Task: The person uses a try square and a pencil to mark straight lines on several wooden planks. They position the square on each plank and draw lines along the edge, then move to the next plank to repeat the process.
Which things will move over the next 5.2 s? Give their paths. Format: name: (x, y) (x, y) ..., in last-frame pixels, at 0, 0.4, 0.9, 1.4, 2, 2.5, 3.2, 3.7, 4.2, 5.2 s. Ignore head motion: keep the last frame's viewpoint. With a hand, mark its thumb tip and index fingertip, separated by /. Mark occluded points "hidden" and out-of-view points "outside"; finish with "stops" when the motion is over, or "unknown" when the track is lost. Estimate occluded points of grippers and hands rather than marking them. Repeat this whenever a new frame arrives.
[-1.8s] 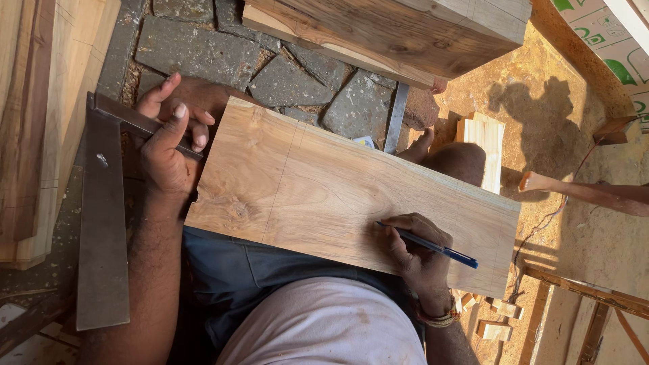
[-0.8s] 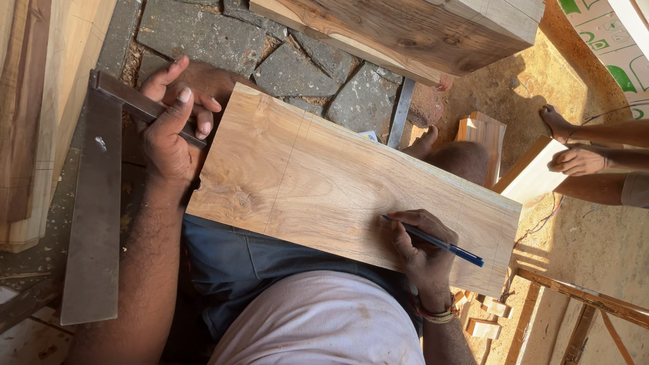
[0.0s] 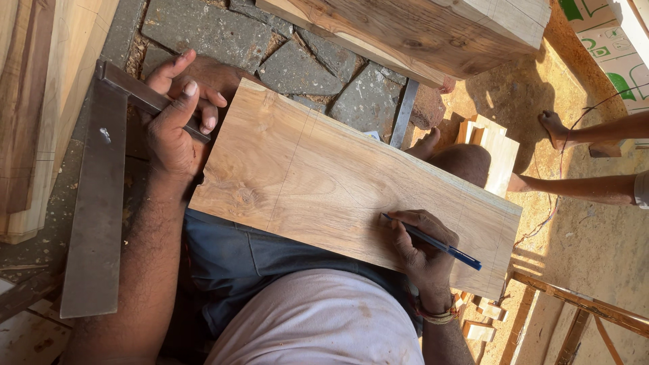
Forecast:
metal try square: (101, 162) (97, 162) (92, 165) (92, 166) (86, 166) (82, 168) (68, 160) (80, 120) (155, 140) hidden
blue pen: (433, 241) (440, 241) (438, 242) (438, 241) (440, 241) (441, 241) (455, 214) (399, 137) (418, 284) (400, 312)
light wooden plank with notched end: (353, 191) (353, 191) (353, 191) (353, 191) (353, 191) (353, 191) (353, 191) (364, 190) (368, 261) (397, 291)
left hand: (191, 86)/(191, 56) (187, 85)/(187, 57) (186, 85)/(187, 57) (185, 88)/(187, 59) (186, 89)/(186, 61) (184, 89)/(188, 65) (170, 88)/(174, 57) (180, 72)/(186, 43) (402, 111)/(426, 149) (439, 122)/(448, 165)
right hand: (395, 224)/(394, 216) (398, 222)/(398, 216) (397, 222)/(396, 218) (397, 220)/(397, 215) (400, 220)/(399, 215) (403, 218)/(400, 213) (429, 183)/(423, 168) (362, 160)/(379, 144) (396, 306)/(404, 256) (393, 301)/(405, 308)

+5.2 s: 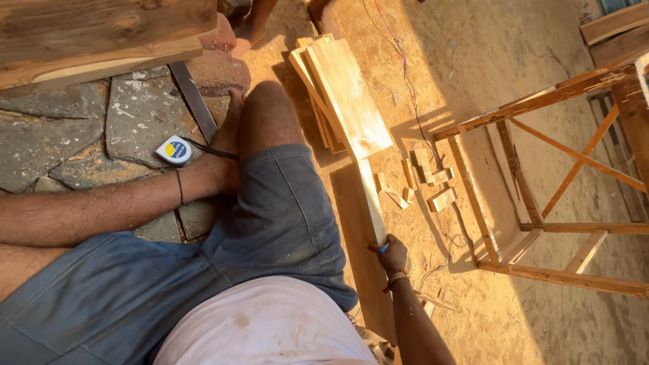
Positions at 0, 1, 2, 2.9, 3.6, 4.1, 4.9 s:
blue pen: (379, 248) (257, 148) (82, 28) (110, 121) (339, 159) (476, 232) (450, 230)
light wooden plank with notched end: (365, 233) hidden hidden hidden hidden (357, 286) (357, 286)
dark-grained wooden plank: (101, 30) (101, 30) outside (35, 82) (218, 175) (409, 200) (321, 216)
left hand: (228, 89)/(276, 117) outside outside outside outside outside outside
right hand: (367, 243)/(382, 241) (232, 135)/(227, 116) (70, 56)/outside (111, 115)/(47, 79) (296, 186)/(264, 122) (440, 230)/(457, 218) (400, 253)/(397, 209)

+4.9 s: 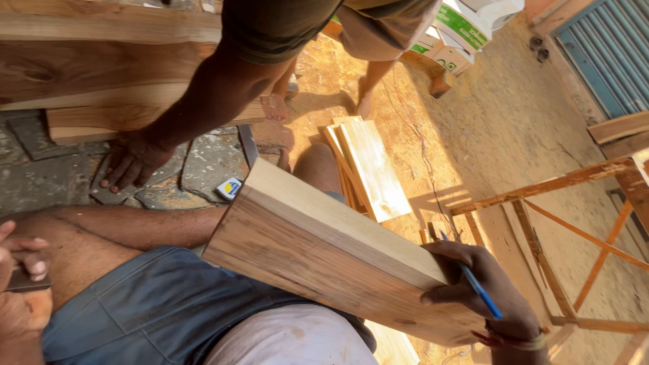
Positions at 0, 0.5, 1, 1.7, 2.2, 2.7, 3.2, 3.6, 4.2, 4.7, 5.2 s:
metal try square: (25, 281) outside (47, 296) (52, 292) (55, 282) (55, 283) (53, 283) stops
blue pen: (473, 281) (345, 208) (381, 232) (363, 207) (361, 209) (359, 207) (362, 210) (361, 211) (367, 205) (366, 208) (370, 209)
dark-grained wooden plank: (350, 259) (295, 242) (273, 224) stops
left hand: (16, 248)/(30, 242) (33, 287)/(47, 269) (31, 268)/(44, 245) (40, 269)/(55, 247) (34, 255)/(53, 238) (33, 256)/(53, 241) (36, 255)/(55, 239) (39, 257)/(53, 237) (35, 259)/(50, 238) stops
right hand: (424, 300)/(421, 256) (313, 224)/(318, 192) (368, 215)/(341, 225) (326, 209)/(326, 206) (326, 212)/(325, 205) (324, 211)/(323, 205) (326, 213)/(325, 208) (327, 213)/(325, 206) (332, 206)/(331, 200) (333, 208)/(331, 201) (336, 209)/(335, 205)

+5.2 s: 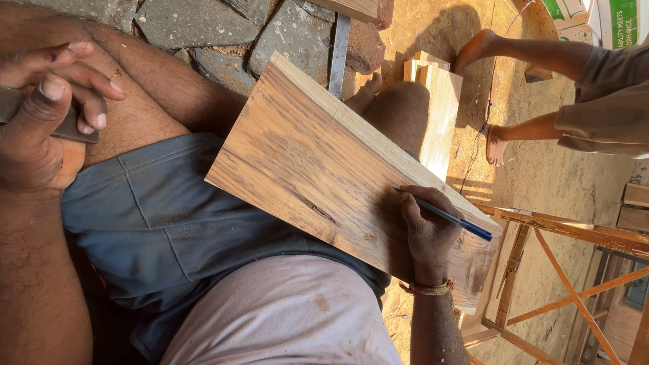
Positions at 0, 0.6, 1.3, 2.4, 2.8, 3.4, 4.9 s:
metal try square: (67, 126) (68, 124) (65, 128) (61, 128) (61, 129) outside hidden
blue pen: (444, 215) (444, 215) (447, 215) (449, 212) (450, 212) (450, 210) (407, 299)
dark-grained wooden plank: (343, 180) (343, 180) (343, 180) (343, 180) (343, 180) (343, 180) (397, 276)
left hand: (59, 80)/(83, 63) (60, 81)/(82, 66) (59, 87)/(83, 68) (55, 89)/(80, 67) (53, 88)/(77, 70) (47, 82)/(77, 64) (382, 86)/(398, 152)
right hand: (405, 195)/(405, 190) (404, 195)/(403, 189) (409, 193)/(410, 187) (406, 191)/(408, 187) (408, 190)/(409, 186) (428, 175)/(427, 163) (401, 294)/(408, 298)

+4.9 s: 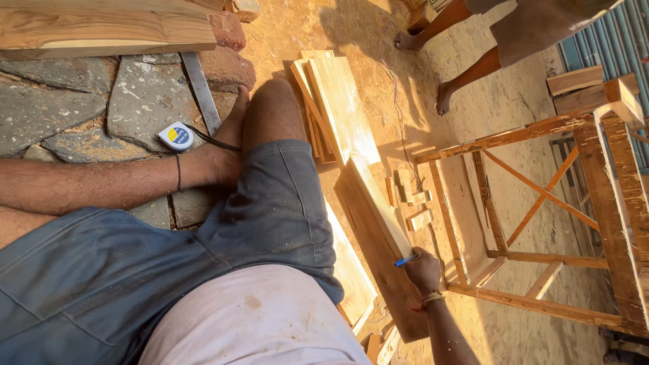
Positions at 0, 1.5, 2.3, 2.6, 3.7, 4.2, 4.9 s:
metal try square: hidden outside outside outside outside (112, 161) (274, 173)
blue pen: (407, 261) (168, 38) outside (83, 18) (187, 292) (354, 217) (365, 217)
pale wooden plank with a knot: hidden outside outside outside (70, 236) (87, 211) (56, 221)
left hand: (242, 81)/(287, 131) outside outside outside outside (76, 248)/(87, 212) (267, 255)/(274, 234)
right hand: (398, 259)/(407, 259) (134, 27)/outside outside (73, 28)/outside (169, 282)/(127, 263) (329, 208)/(338, 181) (340, 200)/(330, 194)

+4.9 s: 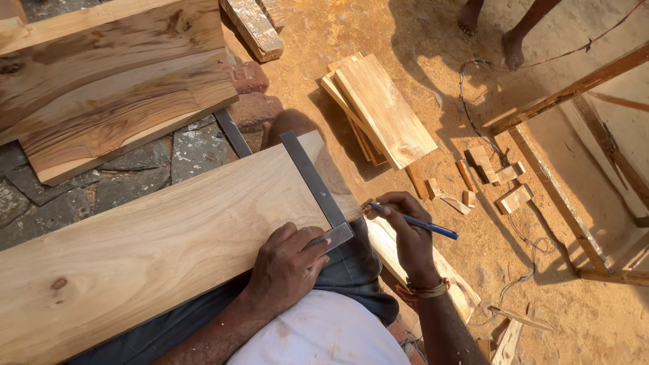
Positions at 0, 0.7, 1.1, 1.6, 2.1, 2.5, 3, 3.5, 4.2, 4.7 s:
metal try square: (319, 191) (322, 187) (322, 184) (321, 184) (325, 187) (325, 185) (300, 201) (255, 219) (260, 217) (261, 215)
blue pen: (414, 221) (389, 201) (388, 202) (379, 204) (319, 110) (353, 162) (390, 201) (378, 184) (373, 184) (333, 227)
pale wooden plank with a knot: (167, 248) (218, 227) (223, 219) (224, 221) (194, 228) (177, 236) (155, 257) (149, 251) (146, 251) (143, 252)
left hand: (323, 265)/(325, 245) (323, 258)/(327, 240) (325, 258)/(328, 240) (326, 258)/(329, 240) (328, 260)/(331, 239) (328, 259)/(333, 238) (298, 274)/(304, 257) (250, 290)/(254, 280) (254, 292)/(259, 279) (256, 290)/(262, 278)
right hand: (385, 207)/(376, 203) (363, 214)/(359, 212) (362, 214)/(359, 210) (357, 218)/(357, 213) (312, 136)/(313, 138) (330, 169)/(328, 164) (358, 202)/(357, 195) (347, 183)/(348, 178) (343, 186)/(346, 181) (301, 248)/(300, 245)

